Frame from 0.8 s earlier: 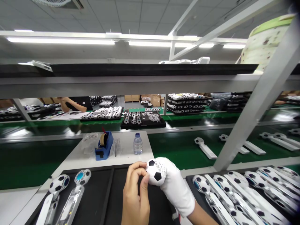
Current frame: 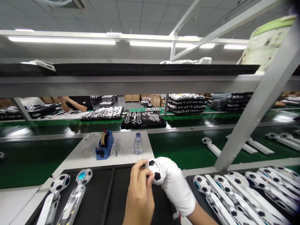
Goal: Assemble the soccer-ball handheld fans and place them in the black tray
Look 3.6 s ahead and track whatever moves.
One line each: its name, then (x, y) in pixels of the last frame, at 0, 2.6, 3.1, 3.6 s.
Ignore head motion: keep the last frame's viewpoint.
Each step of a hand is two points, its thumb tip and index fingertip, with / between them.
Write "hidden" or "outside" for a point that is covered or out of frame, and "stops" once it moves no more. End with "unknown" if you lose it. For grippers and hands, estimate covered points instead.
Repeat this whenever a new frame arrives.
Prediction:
soccer-ball handheld fan: (157, 173) (190, 156) stops
soccer-ball handheld fan: (75, 196) (118, 183) (191, 177) (175, 182)
soccer-ball handheld fan: (52, 199) (120, 195) (163, 184) (164, 183)
left hand: (148, 177)/(155, 178) (125, 184)/(117, 193) (153, 167)/(158, 170) (158, 171)/(158, 171)
right hand: (153, 176)/(149, 162) (160, 181)/(151, 172) (175, 161)/(170, 159) (168, 165)/(164, 167)

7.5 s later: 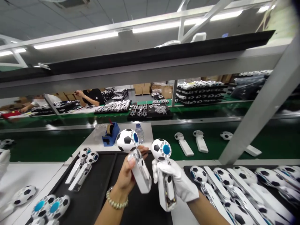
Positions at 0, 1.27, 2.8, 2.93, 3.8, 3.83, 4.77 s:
soccer-ball handheld fan: (165, 175) (166, 161) (190, 140) stops
soccer-ball handheld fan: (136, 161) (140, 167) (175, 140) stops
soccer-ball handheld fan: (84, 171) (84, 171) (84, 171) (81, 184) (90, 169) (91, 168) (146, 165)
soccer-ball handheld fan: (77, 166) (77, 166) (77, 166) (77, 166) (85, 166) (85, 166) (132, 159)
left hand: (135, 159)/(142, 150) (150, 173)/(151, 164) (124, 154)/(117, 148) (111, 163)/(100, 156) unknown
right hand: (156, 166)/(151, 163) (156, 164)/(156, 157) unknown

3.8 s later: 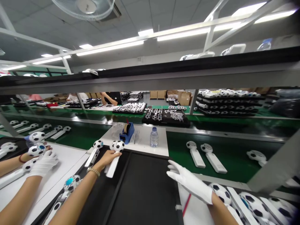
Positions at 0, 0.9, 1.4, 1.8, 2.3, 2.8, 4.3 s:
soccer-ball handheld fan: (114, 159) (168, 166) (174, 162) (175, 146) (166, 142) stops
soccer-ball handheld fan: (110, 156) (151, 159) (153, 157) (146, 158) (136, 153) (136, 153) (184, 151)
left hand: (124, 150)/(122, 156) (147, 144)/(160, 148) (164, 166)/(163, 155) (149, 149)/(150, 147) (136, 143)/(136, 143) (132, 143)/(134, 142) (103, 147)/(99, 145)
right hand: (171, 168)/(168, 164) (167, 153)/(161, 155) (164, 165)/(165, 157) (171, 147)/(174, 145) (145, 174)/(143, 154) (145, 173)/(138, 171) (175, 164)/(174, 159)

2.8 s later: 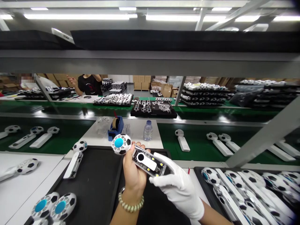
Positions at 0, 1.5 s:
soccer-ball handheld fan: (140, 157) (180, 142)
left hand: (134, 145)/(135, 143) (88, 150)/(82, 148)
right hand: (155, 180)/(148, 180) (172, 157)/(170, 151)

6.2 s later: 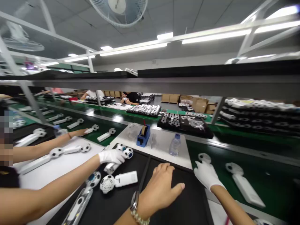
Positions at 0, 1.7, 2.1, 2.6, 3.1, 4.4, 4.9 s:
soccer-ball handheld fan: (207, 166) (283, 176) stops
soccer-ball handheld fan: (119, 181) (257, 189) (247, 188) (229, 186) (217, 161) (259, 183) (259, 183)
soccer-ball handheld fan: (83, 199) (221, 186) (217, 182) (216, 183) (201, 171) (233, 168) (233, 168)
soccer-ball handheld fan: hidden (124, 164) (124, 164) (124, 164) (124, 164) (127, 159) (159, 160)
soccer-ball handheld fan: hidden (117, 159) (117, 159) (117, 159) (117, 159) (121, 154) (152, 153)
left hand: (185, 187)/(179, 170) (214, 180)/(211, 177) (213, 182)/(209, 173) (208, 188)/(218, 180) (206, 181)/(205, 168) (132, 161)/(126, 156) (162, 170)/(158, 163)
right hand: (186, 161)/(184, 157) (230, 175)/(223, 179) (224, 181)/(217, 178) (220, 172)/(211, 175) (201, 167)/(199, 165) (202, 180)/(202, 169) (193, 192)/(182, 186)

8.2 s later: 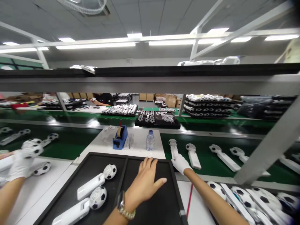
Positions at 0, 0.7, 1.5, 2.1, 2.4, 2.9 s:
soccer-ball handheld fan: (183, 156) (209, 154) stops
soccer-ball handheld fan: (82, 207) (101, 192) (104, 192) (126, 188) (158, 193) (151, 175)
soccer-ball handheld fan: (97, 182) (104, 177) (105, 176) (139, 172) (189, 186) (171, 171)
left hand: (164, 179)/(157, 160) (99, 200)/(100, 186) (107, 199)/(110, 181) (124, 174)/(128, 169) (145, 168)/(158, 168) (145, 158)/(155, 165)

